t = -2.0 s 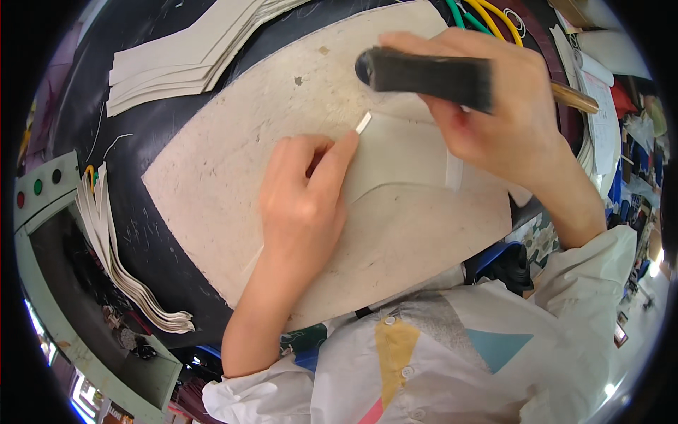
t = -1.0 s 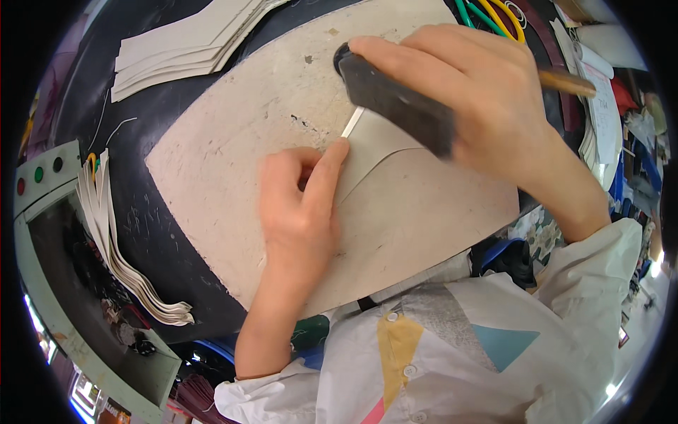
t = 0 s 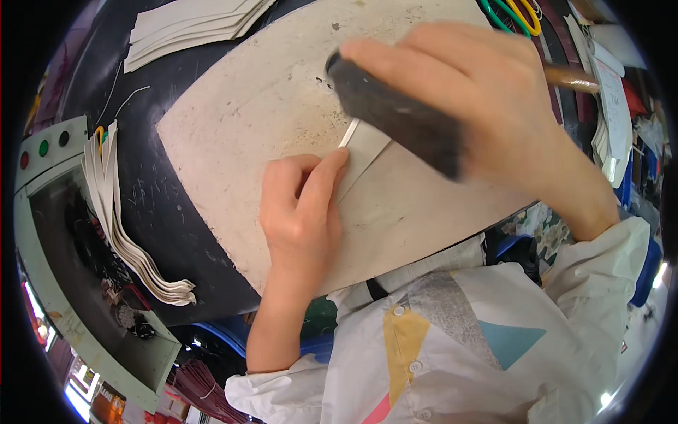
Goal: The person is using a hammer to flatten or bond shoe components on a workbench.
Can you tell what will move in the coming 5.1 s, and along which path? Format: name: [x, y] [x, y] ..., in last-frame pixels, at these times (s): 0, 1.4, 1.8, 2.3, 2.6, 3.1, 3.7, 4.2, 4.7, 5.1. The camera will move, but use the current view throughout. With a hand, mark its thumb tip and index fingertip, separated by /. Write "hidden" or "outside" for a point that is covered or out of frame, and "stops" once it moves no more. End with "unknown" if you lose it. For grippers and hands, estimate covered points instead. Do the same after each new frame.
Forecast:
hammer with dark head and wooden handle: [403, 114] [393, 168] [355, 160] [336, 195] [348, 223] [323, 247] [316, 266] [321, 165] [487, 72] [491, 76]
cream curved leather shoe piece: [366, 148] [346, 184] [348, 178] [332, 204] [320, 222] [311, 241] [383, 120] [325, 196] [283, 199] [247, 202]
left hand: [334, 170]/[341, 156] [313, 202]/[322, 177] [310, 216]/[316, 195] [299, 242]/[305, 219] [296, 251]/[300, 229] [289, 268]/[291, 245] [318, 281]/[308, 263] [301, 249]/[288, 239] unknown
right hand: [416, 113]/[348, 71] [390, 144]/[318, 113] [394, 156]/[314, 137] [369, 199]/[298, 161] [363, 199]/[284, 181] [338, 237]/[267, 217] [322, 254]/[264, 240] [322, 178]/[271, 174] [481, 87]/[462, 54] [483, 92]/[465, 66]

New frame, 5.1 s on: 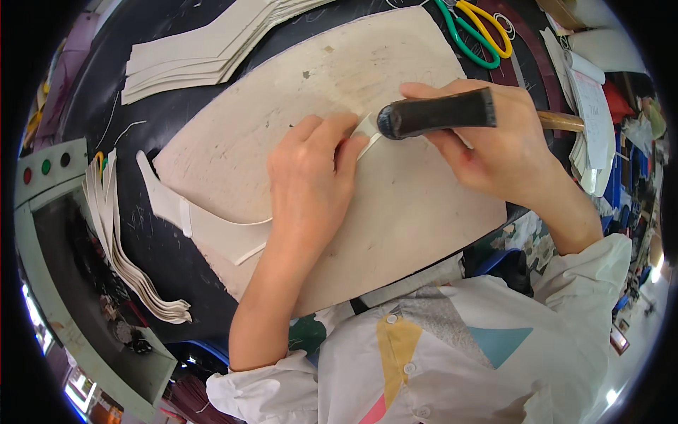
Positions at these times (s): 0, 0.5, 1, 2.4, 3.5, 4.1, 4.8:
hammer with dark head and wooden handle: [445, 112] [454, 85] [423, 105] [426, 84] [399, 123] [389, 151] [383, 185]
cream curved leather shoe piece: [233, 237] [233, 231] [230, 236] [261, 227] [275, 262] [276, 270] [344, 249]
left hand: [357, 140]/[351, 124] [349, 165]/[365, 138] [335, 178]/[348, 147] [342, 148]/[356, 119] [339, 186]/[345, 165] [335, 205]/[336, 182] [329, 222]/[327, 203]
right hand: [439, 127]/[417, 107] [429, 114]/[392, 85] [430, 106]/[382, 79] [416, 84]/[375, 53] [410, 128]/[352, 100] [395, 150]/[346, 128] [391, 181]/[339, 167]

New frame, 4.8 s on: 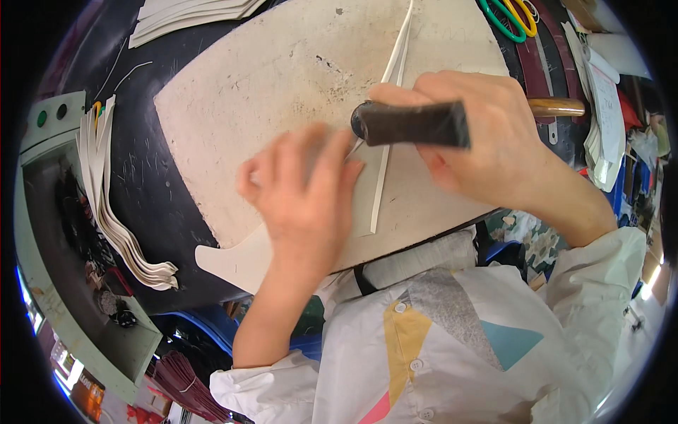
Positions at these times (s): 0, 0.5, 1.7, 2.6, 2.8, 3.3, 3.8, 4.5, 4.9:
hammer with dark head and wooden handle: [417, 124] [426, 139] [465, 50] [446, 89] [402, 109] [385, 139] [390, 133] [366, 154] [359, 219]
cream curved leather shoe piece: [362, 201] [273, 250] [413, 116] [393, 138] [374, 156] [368, 172] [365, 155] [360, 178] [370, 129]
left hand: [347, 171]/[347, 147] [342, 194]/[349, 171] [352, 135]/[384, 104] [327, 167]/[344, 142] [329, 163]/[331, 143] [328, 177]/[328, 156] [319, 197]/[329, 166] [308, 221]/[313, 203] [284, 247]/[302, 223]
right hand: [424, 125]/[373, 96] [423, 134]/[368, 100] [450, 61]/[431, 34] [435, 104]/[380, 59] [420, 131]/[360, 92] [410, 140]/[347, 104] [404, 128]/[336, 103] [384, 164]/[317, 138] [371, 203]/[310, 185]

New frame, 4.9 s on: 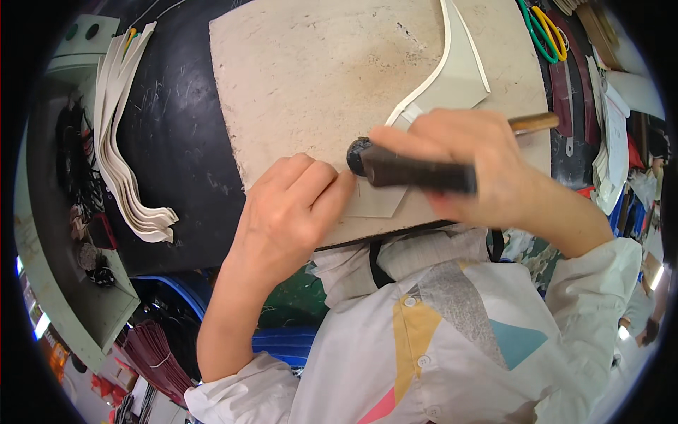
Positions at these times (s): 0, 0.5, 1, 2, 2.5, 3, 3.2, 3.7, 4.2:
hammer with dark head and wooden handle: [420, 173] [492, 89] [448, 130] [397, 144] [399, 127] [396, 151] [414, 165] [400, 155] [425, 95]
cream curved leather shoe piece: [434, 98] [440, 124] [422, 158] [471, 71] [473, 61] [472, 59] [477, 49] [475, 62] [414, 155]
left hand: [319, 203]/[349, 175] [355, 156]/[391, 130] [334, 167]/[356, 139] [342, 161]/[337, 144] [343, 163]/[335, 149] [344, 168]/[336, 157] [353, 173]/[346, 163] [353, 177]/[340, 167] [351, 164]/[345, 154]
right hand: [428, 163]/[382, 127] [480, 105]/[452, 65] [459, 139]/[410, 86] [435, 146]/[366, 99] [422, 144]/[362, 107] [407, 154]/[363, 113] [395, 156]/[354, 110] [394, 164]/[357, 122] [426, 119]/[383, 96]

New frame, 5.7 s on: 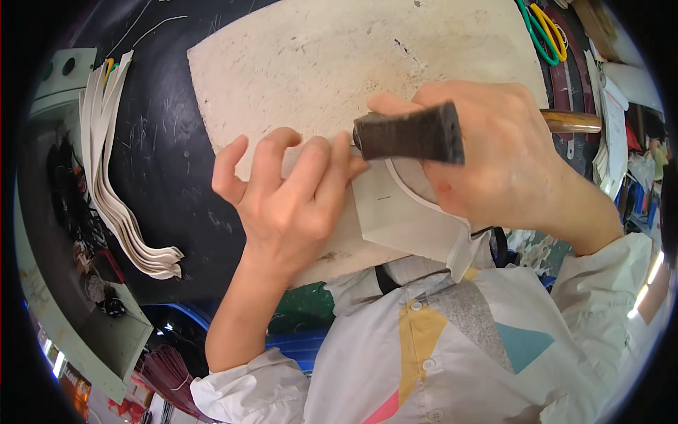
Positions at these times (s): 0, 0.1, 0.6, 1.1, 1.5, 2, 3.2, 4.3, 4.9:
hammer with dark head and wooden handle: [413, 136] [419, 133] [414, 164] [433, 169] [403, 150] [433, 166] [454, 57] [410, 148] [400, 134]
left hand: [345, 163]/[338, 149] [345, 161]/[339, 148] [349, 168]/[341, 159] [355, 173]/[350, 165] [353, 172]/[341, 162] [361, 181]/[350, 172] [356, 156]/[368, 120] [352, 202]/[355, 174] [404, 268]/[405, 224]
right hand: [435, 153]/[383, 112] [426, 153]/[382, 109] [416, 153]/[376, 105] [415, 159]/[371, 111] [417, 155]/[367, 120] [406, 159]/[368, 110] [452, 70]/[408, 40] [429, 137]/[363, 115] [400, 157]/[357, 140]

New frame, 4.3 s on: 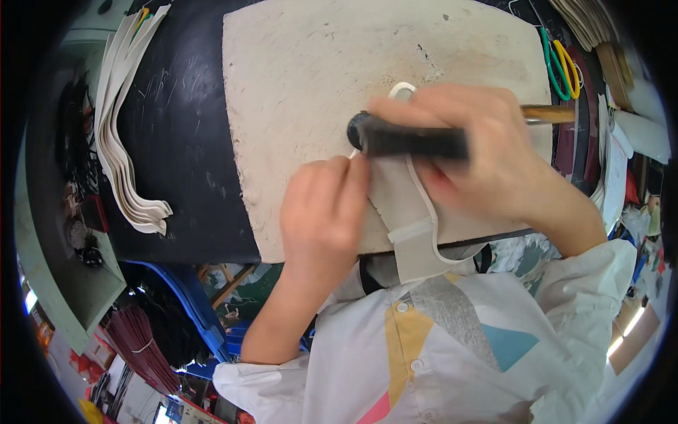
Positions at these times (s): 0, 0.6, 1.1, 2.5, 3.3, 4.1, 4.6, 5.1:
hammer with dark head and wooden handle: [415, 141] [408, 128] [503, 75] [482, 101] [481, 103] [489, 98] stops
cream curved leather shoe piece: [409, 223] [420, 235] [59, 152] [99, 74] stops
left hand: [350, 187]/[358, 159] [387, 264]/[397, 219] [80, 159]/[78, 149] outside outside outside outside outside
right hand: [434, 136]/[378, 101] [404, 151]/[368, 125] [490, 85]/[484, 59] [465, 113]/[466, 60] [469, 116]/[468, 60] [467, 106]/[467, 62] stops

